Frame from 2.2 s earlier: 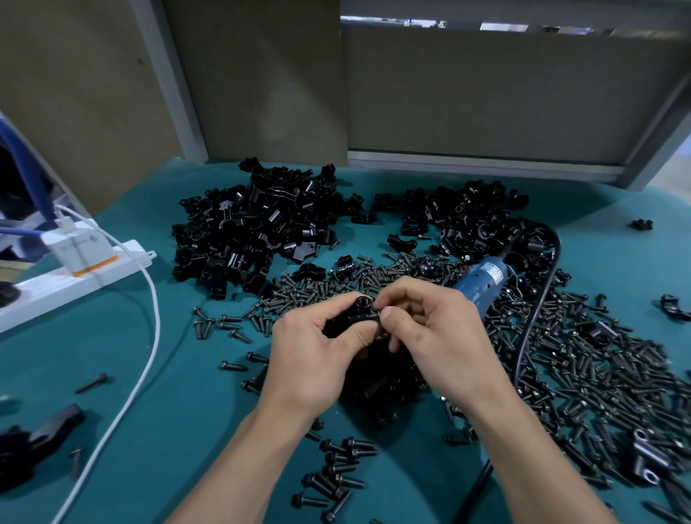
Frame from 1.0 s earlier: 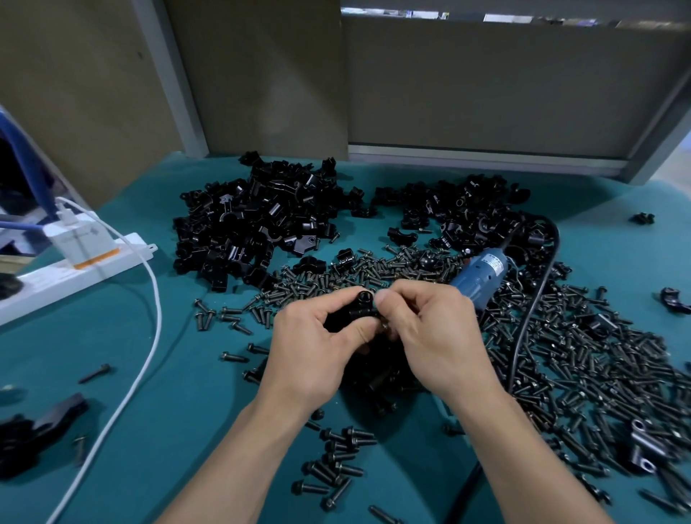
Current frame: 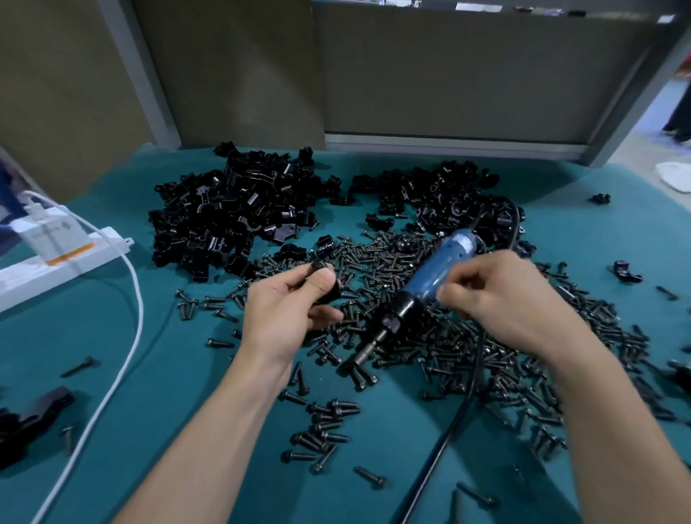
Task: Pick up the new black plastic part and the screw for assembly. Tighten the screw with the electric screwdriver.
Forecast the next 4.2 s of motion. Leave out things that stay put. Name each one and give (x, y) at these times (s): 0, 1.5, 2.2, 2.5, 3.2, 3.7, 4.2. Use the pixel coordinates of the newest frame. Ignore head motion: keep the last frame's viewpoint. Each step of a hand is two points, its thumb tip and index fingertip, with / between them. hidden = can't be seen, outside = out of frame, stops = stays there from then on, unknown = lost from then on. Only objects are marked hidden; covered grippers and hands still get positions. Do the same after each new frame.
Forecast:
black plastic clamp: (322, 285) (333, 294) (311, 282) (318, 283) (314, 285) (319, 287) (342, 294)
blue electric screwdriver: (425, 283) (425, 283) (442, 285) (503, 297) (502, 290) stops
dark metal screw: hidden hidden hidden hidden hidden (390, 291) (371, 290)
left hand: (330, 274)/(330, 269) (360, 293)/(342, 274) (342, 280)/(325, 261) (349, 282)/(333, 260) (339, 281)/(321, 264) (343, 283)/(326, 266) (369, 304)/(368, 277)
right hand: (434, 288)/(439, 305) (502, 333)/(470, 318) (430, 303)/(413, 302) (496, 321)/(465, 315) (398, 319)/(370, 305) (399, 292)/(382, 286) (367, 299)/(374, 285)

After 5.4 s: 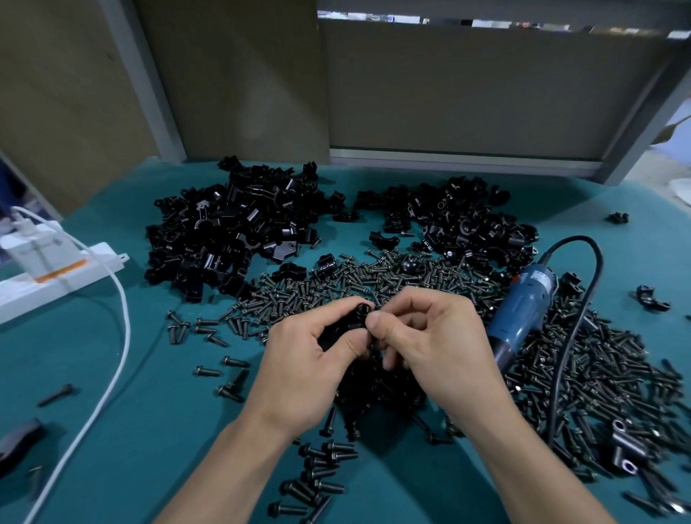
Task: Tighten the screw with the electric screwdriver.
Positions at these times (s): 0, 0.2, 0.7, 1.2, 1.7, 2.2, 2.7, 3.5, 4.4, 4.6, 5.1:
black plastic clamp: (348, 325) (346, 325) (349, 322) (346, 324) (348, 326) (352, 330) (327, 315) (342, 323) (353, 336) stops
blue electric screwdriver: (515, 320) (515, 320) (515, 320) (515, 320) (515, 320) (515, 320) (513, 323) (520, 278) (516, 294) (518, 293) (508, 289)
left hand: (365, 329)/(381, 301) (361, 331)/(372, 299) (363, 326)/(363, 293) (370, 330)/(379, 305) (369, 333)/(361, 296) (369, 337)/(372, 306) (348, 314)/(333, 283) (364, 326)/(352, 291) (375, 342)/(364, 303) stops
right hand: (366, 317)/(372, 324) (374, 321)/(371, 325) (377, 315)/(373, 322) (372, 309)/(375, 336) (376, 312)/(380, 333) (377, 304)/(391, 351) (489, 301)/(533, 313) (481, 284)/(492, 252) (479, 266)/(496, 261) (480, 265)/(500, 259) (477, 265)/(494, 256)

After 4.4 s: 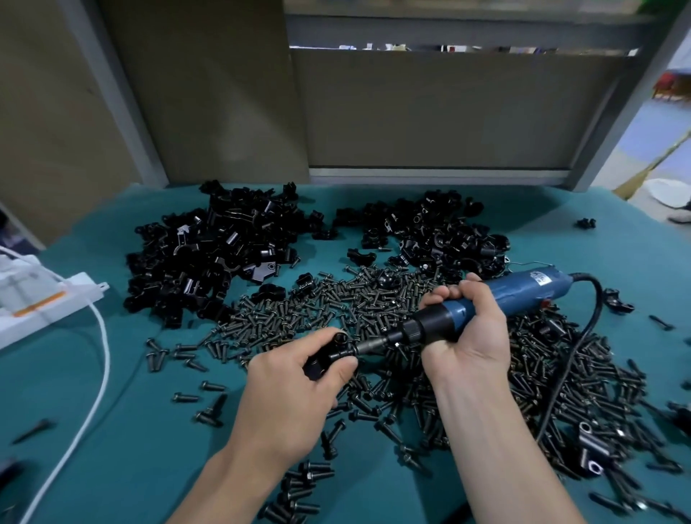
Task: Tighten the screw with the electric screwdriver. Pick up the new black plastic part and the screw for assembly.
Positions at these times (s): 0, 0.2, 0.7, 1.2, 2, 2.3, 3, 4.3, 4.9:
black plastic clamp: (328, 354) (328, 356) (324, 356) (324, 357) (327, 359) (351, 381) (330, 377) (274, 327) (260, 321)
blue electric screwdriver: (480, 306) (481, 305) (469, 302) (469, 300) (474, 281) (481, 279) (476, 307) (441, 335) (441, 335)
dark metal screw: (348, 351) (346, 352) (341, 352) (341, 353) (337, 347) hidden hidden (281, 359) (276, 357)
left hand: (349, 360)/(338, 321) (349, 359)/(336, 322) (348, 359)/(335, 317) (349, 364)/(341, 323) (360, 349)/(364, 335) (376, 380)/(365, 388) (355, 382)/(348, 383) (299, 325)/(299, 319) (284, 319)/(283, 312)
right hand: (447, 279)/(463, 274) (447, 279)/(466, 272) (442, 279)/(459, 269) (438, 280)/(457, 268) (442, 265)/(463, 241) (447, 263)/(456, 237) (475, 270)/(458, 267) (393, 378)/(383, 379) (400, 376)/(365, 372)

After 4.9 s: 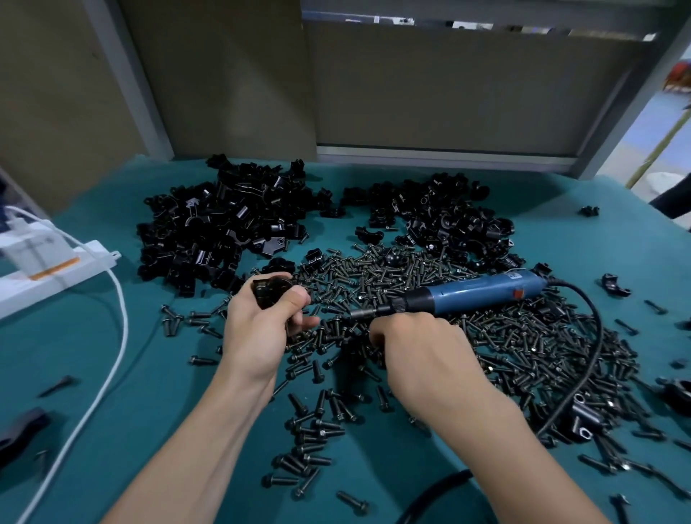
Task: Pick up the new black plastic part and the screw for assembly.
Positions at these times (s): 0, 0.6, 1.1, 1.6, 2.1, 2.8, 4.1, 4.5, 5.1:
black plastic clamp: (273, 292) (269, 294) (315, 306) (334, 313) (333, 317) (344, 329) (347, 333) (341, 323) (320, 313)
blue electric screwdriver: (459, 295) (459, 295) (459, 295) (459, 295) (459, 295) (459, 295) (459, 295) (459, 295) (441, 300)
dark metal screw: (289, 326) (285, 323) (305, 296) (329, 298) (335, 302) hidden hidden hidden hidden
dark metal screw: hidden (381, 314) (376, 312) (371, 303) (367, 317) (369, 321) (372, 324) (367, 318) hidden
left hand: (296, 290)/(295, 284) (296, 286)/(310, 300) (343, 314)/(332, 294) (361, 336)/(355, 315) (363, 341)/(364, 320) (366, 352)/(371, 332) (362, 352)/(368, 332) (362, 344)/(364, 327) (338, 323)/(340, 297)
right hand: (407, 347)/(373, 342) (387, 318)/(381, 312) (377, 320)/(380, 302) (379, 309)/(381, 304) (373, 322)/(373, 321) (373, 313)/(381, 341) (379, 322)/(378, 331) (372, 313)/(374, 340) (423, 276)/(414, 315)

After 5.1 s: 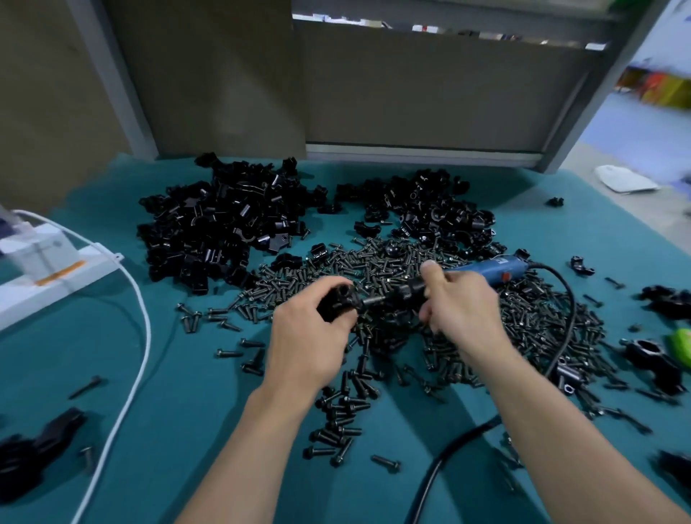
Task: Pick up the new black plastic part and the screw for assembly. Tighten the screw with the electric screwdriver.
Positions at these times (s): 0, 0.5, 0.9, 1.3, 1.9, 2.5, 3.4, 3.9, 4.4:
black plastic clamp: (338, 301) (321, 293) (316, 294) (338, 303) (350, 313) (347, 312) (367, 323) (369, 323) (370, 328)
blue electric screwdriver: (459, 281) (456, 279) (477, 276) (465, 272) (470, 282) (488, 284) (495, 275) (498, 269) (492, 271)
left hand: (354, 310)/(358, 286) (341, 298)/(332, 298) (333, 286)/(327, 305) (360, 302)/(354, 301) (375, 317)/(356, 315) (374, 315)/(353, 311) (391, 333)/(371, 336) (394, 332)/(371, 341) (398, 334)/(372, 344)
right hand: (428, 264)/(420, 299) (432, 256)/(451, 281) (459, 261)/(475, 264) (465, 240)/(452, 247) (457, 248)/(449, 253) (490, 251)/(459, 241) (472, 248)/(490, 246) (470, 247)/(490, 242) (465, 250)/(482, 246)

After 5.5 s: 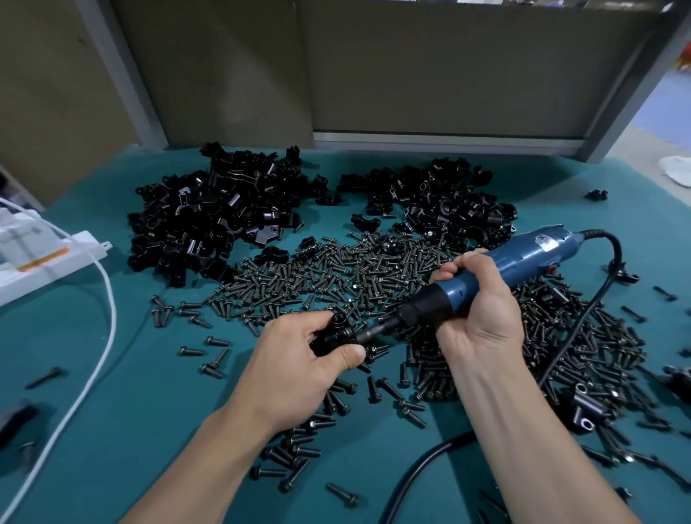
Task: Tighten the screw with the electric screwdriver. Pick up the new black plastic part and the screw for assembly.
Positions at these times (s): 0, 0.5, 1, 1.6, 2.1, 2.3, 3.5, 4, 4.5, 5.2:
black plastic clamp: (334, 335) (332, 332) (344, 336) (296, 294) (289, 293) (298, 294) outside outside stops
blue electric screwdriver: (482, 278) (482, 280) (494, 274) (469, 285) (446, 302) (451, 280) stops
black plastic clamp half: hidden hidden hidden hidden hidden hidden hidden hidden (217, 216) (258, 248)
left hand: (366, 344)/(345, 351) (357, 342)/(345, 349) (370, 336)/(340, 370) (314, 298)/(317, 306) (302, 290)/(313, 302) (315, 293)/(319, 303) outside (147, 305)/(156, 264) (207, 285)/(219, 254) (218, 277)/(213, 232)
right hand: (447, 255)/(469, 252) (447, 256)/(468, 252) (465, 250)/(480, 235) (460, 266)/(468, 276) (459, 267)/(481, 262) (401, 278)/(389, 264) outside (209, 249)/(216, 204) (231, 228)/(215, 220) (262, 248)/(253, 239)

